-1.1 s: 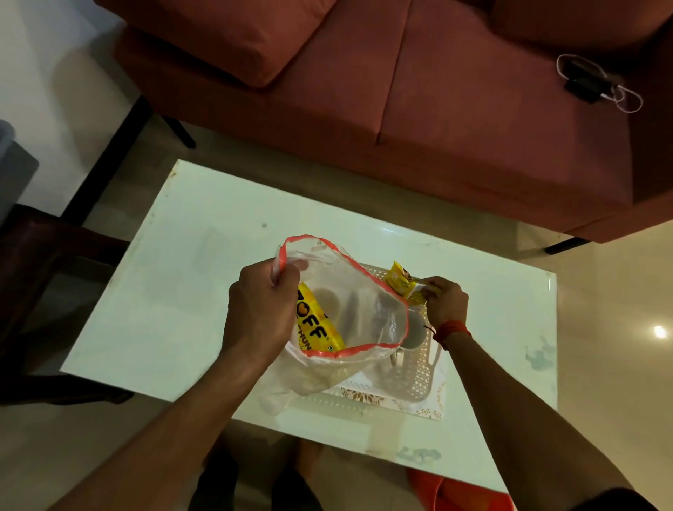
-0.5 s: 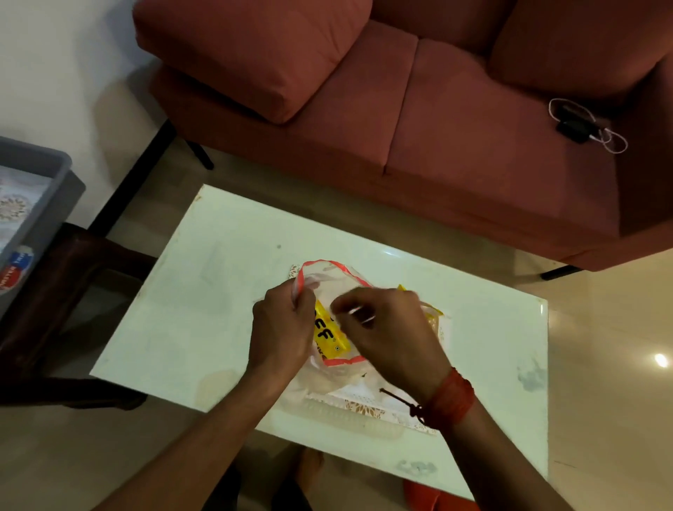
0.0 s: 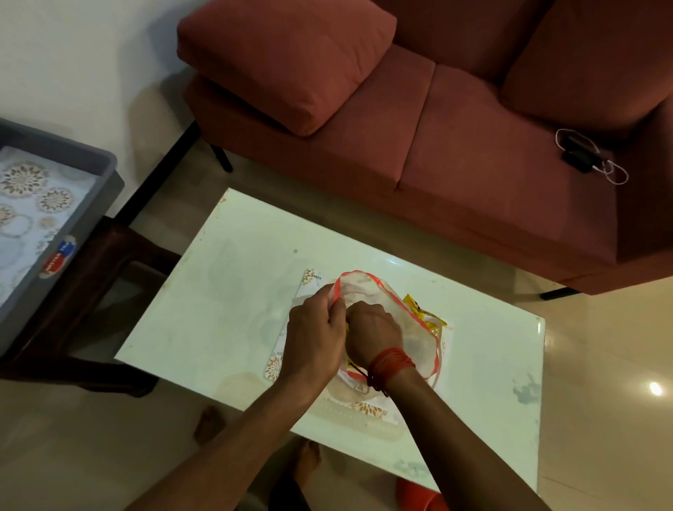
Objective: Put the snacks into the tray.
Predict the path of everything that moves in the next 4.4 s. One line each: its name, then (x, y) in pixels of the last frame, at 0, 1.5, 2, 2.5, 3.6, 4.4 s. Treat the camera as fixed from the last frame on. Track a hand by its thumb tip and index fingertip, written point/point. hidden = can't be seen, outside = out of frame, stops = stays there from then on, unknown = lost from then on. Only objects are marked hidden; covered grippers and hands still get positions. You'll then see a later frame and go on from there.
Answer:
clear plastic bag with red rim: (379, 321) (261, 339) (285, 341) (316, 346) (516, 418) outside
yellow ZOFF snack packet: hidden (319, 371) (330, 385) (331, 376) stops
left hand: (341, 291)/(343, 288) (212, 308)/(219, 310) (242, 309)/(254, 315) (313, 306)/(314, 327) (532, 401)/(556, 396) outside
right hand: (344, 322)/(347, 322) (332, 382)/(328, 377) (325, 390)/(326, 369) (317, 344)/(321, 327) (523, 437)/(544, 408) outside

